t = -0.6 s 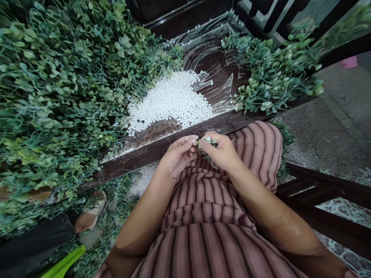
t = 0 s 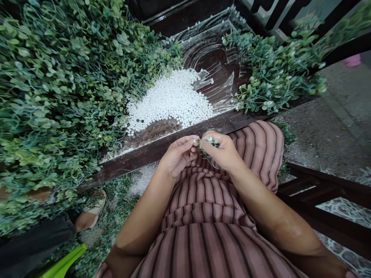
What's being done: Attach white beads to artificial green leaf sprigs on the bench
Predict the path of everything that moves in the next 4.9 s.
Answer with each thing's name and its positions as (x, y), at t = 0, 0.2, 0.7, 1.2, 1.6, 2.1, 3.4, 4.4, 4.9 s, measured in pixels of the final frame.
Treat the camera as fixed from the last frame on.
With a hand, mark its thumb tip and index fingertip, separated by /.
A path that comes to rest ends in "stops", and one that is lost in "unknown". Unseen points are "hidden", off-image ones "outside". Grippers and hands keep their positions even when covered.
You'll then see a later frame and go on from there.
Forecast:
small green leaf sprig: (208, 148) (208, 148) (209, 149) (210, 151) (210, 153) (212, 153) (204, 158) (194, 150) (195, 152)
left hand: (197, 142)/(197, 140) (198, 142)/(197, 140) (199, 143)/(198, 143) (201, 145)/(200, 144) (203, 145)/(200, 146) (206, 145)/(203, 146) (209, 143)/(205, 149) (176, 125)/(174, 124) (195, 142)/(191, 138)
right hand: (199, 142)/(206, 150) (199, 142)/(203, 149) (199, 144)/(204, 150) (200, 145)/(203, 152) (200, 146)/(203, 152) (200, 146)/(203, 153) (204, 140)/(198, 143) (198, 137)/(198, 145) (197, 143)/(195, 149)

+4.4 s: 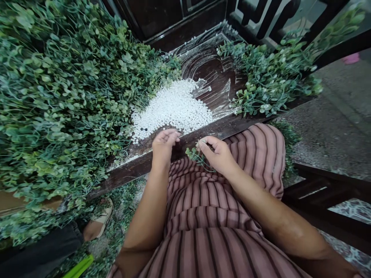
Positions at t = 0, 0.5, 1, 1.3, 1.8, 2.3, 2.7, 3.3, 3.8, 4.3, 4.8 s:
small green leaf sprig: (195, 155) (196, 157) (199, 158) (198, 158) (199, 157) (201, 158) (203, 158) hidden hidden hidden hidden
left hand: (177, 132)/(175, 130) (196, 147)/(192, 143) (198, 147)/(194, 146) (198, 148)/(194, 141) (198, 146)/(195, 143) (200, 146)/(196, 144) (202, 145)/(199, 142) (162, 153)/(162, 149) (157, 155)/(159, 149) (144, 162)/(148, 155) (141, 161)/(146, 155)
right hand: (199, 143)/(199, 150) (197, 148)/(197, 154) (200, 148)/(201, 155) (199, 148)/(201, 155) (200, 147)/(201, 154) (202, 147)/(200, 154) (205, 143)/(204, 150) outside unknown

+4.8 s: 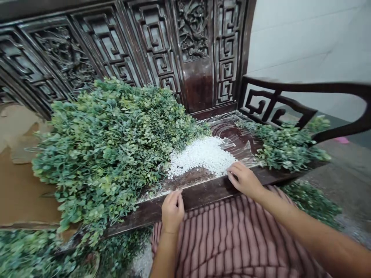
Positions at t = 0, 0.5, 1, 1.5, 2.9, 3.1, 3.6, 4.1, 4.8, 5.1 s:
light green leaf sprig: hidden hidden hidden hidden hidden hidden (164, 164) (172, 167) (185, 170) (187, 168)
left hand: (179, 195)/(183, 190) (177, 193)/(181, 188) (178, 192)/(180, 187) (176, 191)/(178, 188) (164, 183)/(162, 175) (162, 182)/(164, 177) (166, 175)/(168, 175) (174, 176)/(174, 172) (184, 177)/(189, 176) (184, 178)/(185, 171)
right hand: (230, 172)/(227, 175) (224, 171)/(221, 171) (227, 171)/(225, 171) (228, 172)/(227, 174) (227, 170)/(225, 171) (227, 170)/(225, 171) (223, 173)/(219, 170) (225, 171)/(221, 170) (191, 172)/(188, 170) (193, 167)/(194, 167)

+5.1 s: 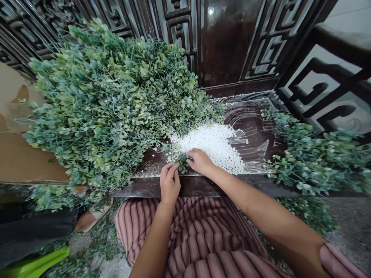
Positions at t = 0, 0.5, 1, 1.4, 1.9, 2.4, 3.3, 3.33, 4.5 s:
light green leaf sprig: (182, 161) (186, 147) (201, 149) (201, 159) (212, 162) (209, 170) (217, 166) (217, 165) (201, 169)
small gray-green leaf sprig: hidden (173, 147) (173, 148) (170, 153) (168, 157) stops
left hand: (175, 171)/(179, 165) (181, 163)/(175, 153) (179, 154)/(176, 149) (180, 153)/(179, 159) (197, 167)/(196, 164) (208, 168)/(203, 168) (202, 174)/(205, 176) (200, 173)/(204, 175) (198, 161)/(197, 160)
right hand: (189, 160)/(189, 161) (193, 146)/(198, 148) (208, 155)/(212, 157) (211, 156)/(213, 159) (219, 167)/(226, 172) (211, 180)/(208, 173) (219, 150)/(222, 156) (221, 149)/(224, 155) (201, 165)/(204, 171)

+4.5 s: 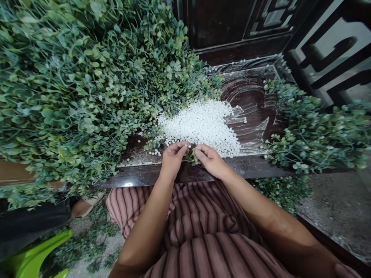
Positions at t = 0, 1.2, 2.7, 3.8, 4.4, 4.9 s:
light green leaf sprig: (193, 155) (194, 160) (196, 162) (193, 166) (183, 155) (188, 159)
left hand: (189, 147)/(188, 144) (191, 154)/(188, 150) (194, 159)/(192, 155) (183, 155)/(180, 150) (189, 160)/(183, 159) (192, 162)/(187, 160)
right hand: (193, 151)/(197, 157) (191, 157)/(194, 162) (196, 160)/(199, 165) (193, 154)/(196, 158) (187, 157)/(194, 157) (184, 159)/(188, 154)

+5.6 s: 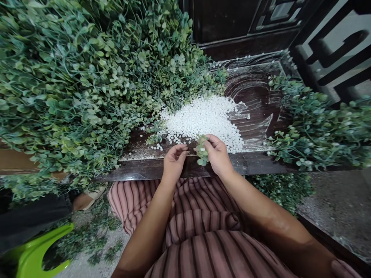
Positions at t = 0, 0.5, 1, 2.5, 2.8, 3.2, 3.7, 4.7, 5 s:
light green leaf sprig: (202, 151) (202, 157) (203, 159) (201, 162) (200, 163) (199, 165) stops
left hand: (186, 151)/(185, 148) (186, 142)/(187, 140) (188, 139)/(188, 140) (195, 149)/(194, 151) stops
right hand: (200, 139)/(200, 145) (198, 143)/(202, 152) (197, 146)/(199, 151) (199, 149)/(198, 151) (200, 149)/(198, 152) stops

